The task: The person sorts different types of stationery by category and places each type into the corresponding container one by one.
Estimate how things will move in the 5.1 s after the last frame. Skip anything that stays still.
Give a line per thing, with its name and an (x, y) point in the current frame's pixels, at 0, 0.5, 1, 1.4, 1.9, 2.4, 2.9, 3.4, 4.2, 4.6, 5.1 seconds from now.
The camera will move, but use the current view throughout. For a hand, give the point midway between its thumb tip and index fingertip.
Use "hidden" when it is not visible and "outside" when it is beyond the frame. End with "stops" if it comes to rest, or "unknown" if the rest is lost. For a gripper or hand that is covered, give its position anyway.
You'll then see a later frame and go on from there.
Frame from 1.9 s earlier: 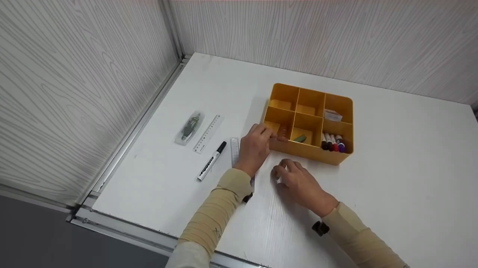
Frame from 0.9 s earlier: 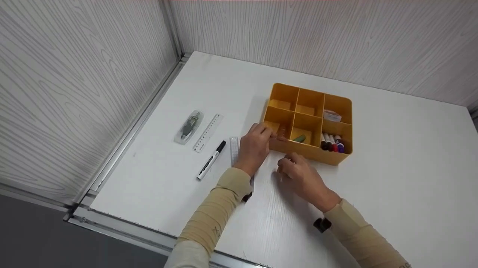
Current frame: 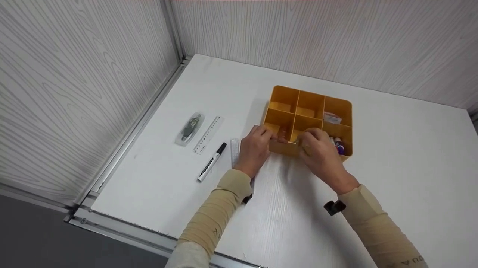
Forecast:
left hand: (267, 133) (267, 134) (268, 134) (267, 134) (267, 134) (268, 133) (268, 134) (268, 134) (269, 134) (270, 133) (253, 146)
right hand: (295, 140) (298, 135) (294, 133) (293, 136) (292, 136) (304, 126) (342, 135) (341, 147) (341, 152) stops

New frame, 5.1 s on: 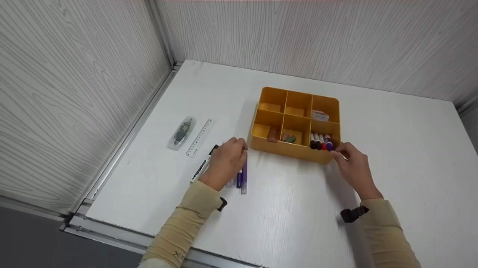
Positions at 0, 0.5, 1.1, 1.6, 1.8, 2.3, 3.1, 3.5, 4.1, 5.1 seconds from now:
purple marker: (244, 175) (245, 158) (251, 160) (262, 170) (269, 171) (293, 158) (319, 133) (315, 127) (316, 132) hidden
left hand: (244, 147) (241, 165) (243, 169) (249, 177) (258, 178) (281, 165) (312, 142) (312, 137) (314, 134) (316, 132)

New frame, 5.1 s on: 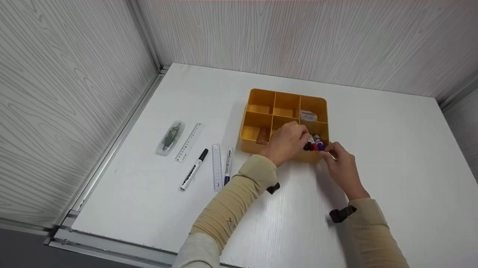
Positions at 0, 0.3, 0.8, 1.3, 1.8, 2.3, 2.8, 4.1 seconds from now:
white marker with blue cap: (228, 167) (228, 167) (228, 167) (228, 167) (228, 167) (230, 161) (231, 160) (251, 135)
left hand: (304, 133) (304, 135) (281, 133) (246, 143) (228, 155) (226, 164) (225, 166) (245, 137)

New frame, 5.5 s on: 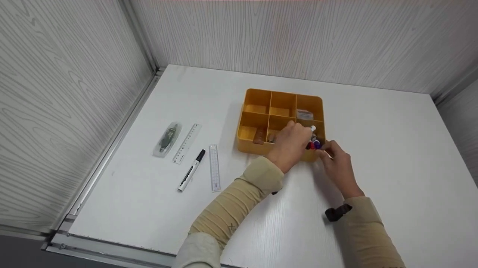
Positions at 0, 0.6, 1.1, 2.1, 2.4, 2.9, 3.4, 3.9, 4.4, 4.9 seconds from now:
white marker with blue cap: (311, 130) hidden hidden (305, 138) stops
clear plastic ruler: (214, 168) (214, 168) (214, 168) (214, 168) (214, 168) (214, 168) (214, 168) (206, 161) (215, 165) (217, 161)
left hand: (304, 138) (308, 144) (313, 140) (276, 132) (251, 130) (221, 145) (214, 172) (211, 173) (213, 177) (215, 173)

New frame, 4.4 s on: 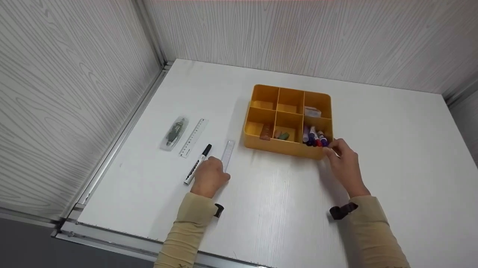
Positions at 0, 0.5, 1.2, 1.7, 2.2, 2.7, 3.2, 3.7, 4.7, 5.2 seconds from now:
clear plastic ruler: (227, 156) (228, 154) (226, 133) (245, 116) (251, 122) (257, 130) (262, 132) (261, 130) (257, 132) (257, 132)
left hand: (219, 171) (220, 168) (221, 148) (237, 129) (244, 132) (246, 134) (254, 129) (256, 132) (213, 128) (194, 159)

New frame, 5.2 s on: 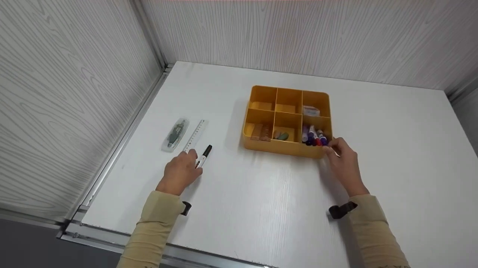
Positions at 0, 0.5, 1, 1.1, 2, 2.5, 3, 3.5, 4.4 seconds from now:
white marker with black cap: (201, 161) (202, 162) (206, 162) (208, 159) (235, 134) (255, 125) (286, 126) (308, 125) hidden
left hand: (194, 160) (193, 167) (197, 169) (200, 165) (224, 141) (241, 132) (271, 129) (293, 127) (321, 141)

